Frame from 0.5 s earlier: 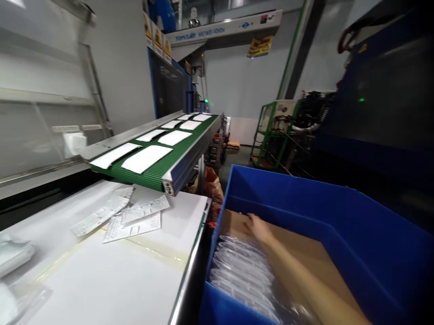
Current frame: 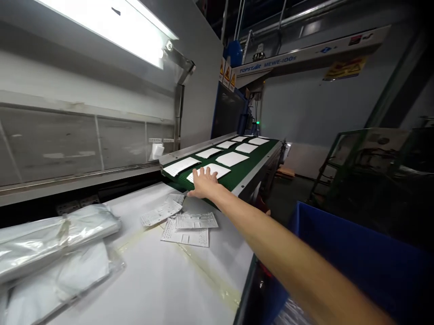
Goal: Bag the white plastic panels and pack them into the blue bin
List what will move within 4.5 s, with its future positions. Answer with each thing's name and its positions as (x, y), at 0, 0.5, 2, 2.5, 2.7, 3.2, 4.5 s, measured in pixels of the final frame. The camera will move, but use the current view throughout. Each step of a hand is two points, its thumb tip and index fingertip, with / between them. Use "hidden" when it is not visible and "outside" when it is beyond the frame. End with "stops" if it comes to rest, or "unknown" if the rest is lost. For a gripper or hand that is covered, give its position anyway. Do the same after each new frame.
white perforated plastic panels: (209, 172) (182, 170) outside (167, 289) (105, 319) (117, 284) hidden
white perforated plastic panels: (181, 166) (181, 166) outside outside outside outside hidden
right hand: (190, 191)/(196, 172) (193, 186)/(194, 172) outside (166, 259)/(157, 248) (112, 257)/(119, 259) (133, 268)/(139, 269) unknown

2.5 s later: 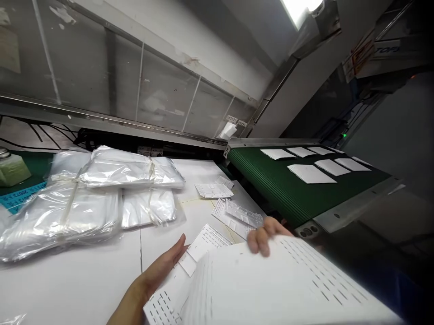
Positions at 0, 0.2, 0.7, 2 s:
white perforated plastic panels: (271, 284) (228, 278) (204, 241) hidden
white perforated plastic panels: (183, 275) (187, 262) (186, 294) hidden
left hand: (184, 236)/(200, 246) (190, 247)/(205, 252) (196, 247)/(197, 227) (179, 215)/(179, 222)
right hand: (311, 273)/(273, 245) (259, 239)/(238, 234) (226, 240)/(220, 239) unknown

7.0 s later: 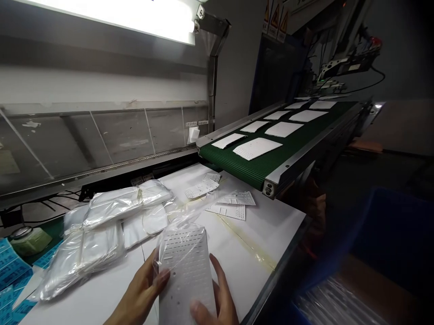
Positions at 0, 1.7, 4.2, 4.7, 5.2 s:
white perforated plastic panels: (186, 275) (190, 269) (190, 267) (202, 248) (224, 230)
clear plastic bag: (184, 248) (194, 228) (196, 265) (205, 248) (225, 230)
left hand: (170, 262)/(173, 240) (176, 249)/(174, 228) (180, 246)/(195, 263) (193, 243)/(204, 250) unknown
right hand: (198, 297)/(212, 257) (200, 268)/(209, 241) unknown

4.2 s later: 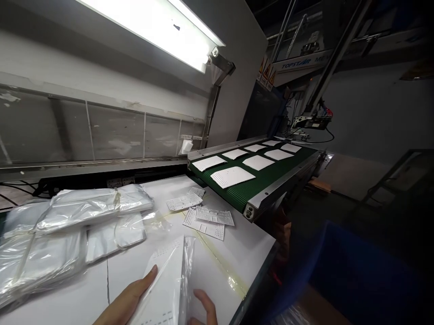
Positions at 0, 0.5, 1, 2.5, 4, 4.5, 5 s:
white perforated plastic panels: (166, 289) (182, 267) (202, 248) (210, 258) stops
white perforated plastic panels: hidden hidden hidden outside outside (172, 314) (201, 287)
clear plastic bag: (173, 287) (185, 267) (203, 248) (210, 258) stops
clear plastic bag: hidden hidden hidden (134, 234) (134, 234) (148, 226) (134, 234)
left hand: (160, 263)/(172, 285) (174, 261)/(183, 269) unknown

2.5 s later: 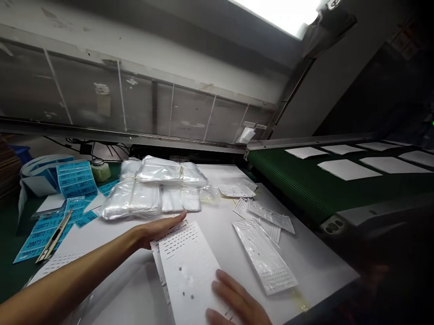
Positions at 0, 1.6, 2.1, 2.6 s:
white perforated plastic panels: (193, 275) (206, 289) (237, 281) (264, 274)
left hand: (187, 214)/(191, 238) (184, 279)/(189, 270) (225, 220)/(220, 213) (210, 205)/(207, 209)
right hand: outside/(210, 311) (226, 308)/(216, 280) unknown

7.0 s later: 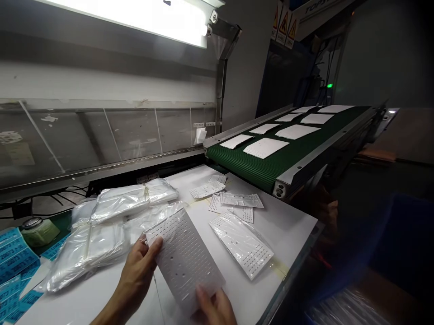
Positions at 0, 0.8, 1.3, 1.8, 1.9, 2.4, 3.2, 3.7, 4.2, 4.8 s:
white perforated plastic panels: (184, 260) (183, 257) (183, 256) (179, 258) (181, 253) (180, 266) (215, 241) (226, 227) (240, 234) (234, 204)
clear plastic bag: (159, 224) (172, 229) (177, 227) (180, 232) (181, 234) (181, 254) (216, 253) (228, 229) (240, 233) (235, 206)
white plastic panel: (265, 147) (265, 147) (265, 147) (265, 147) (265, 147) (265, 147) (265, 147) (265, 147) (265, 147) (250, 149)
left hand: (164, 238)/(164, 234) (168, 252)/(173, 231) (169, 251)/(173, 230) (169, 262)/(177, 238) (169, 253)/(175, 228) (167, 270)/(166, 239) (208, 232)/(217, 238) (220, 227)/(227, 225) (232, 236)/(232, 237) (212, 178)/(213, 171)

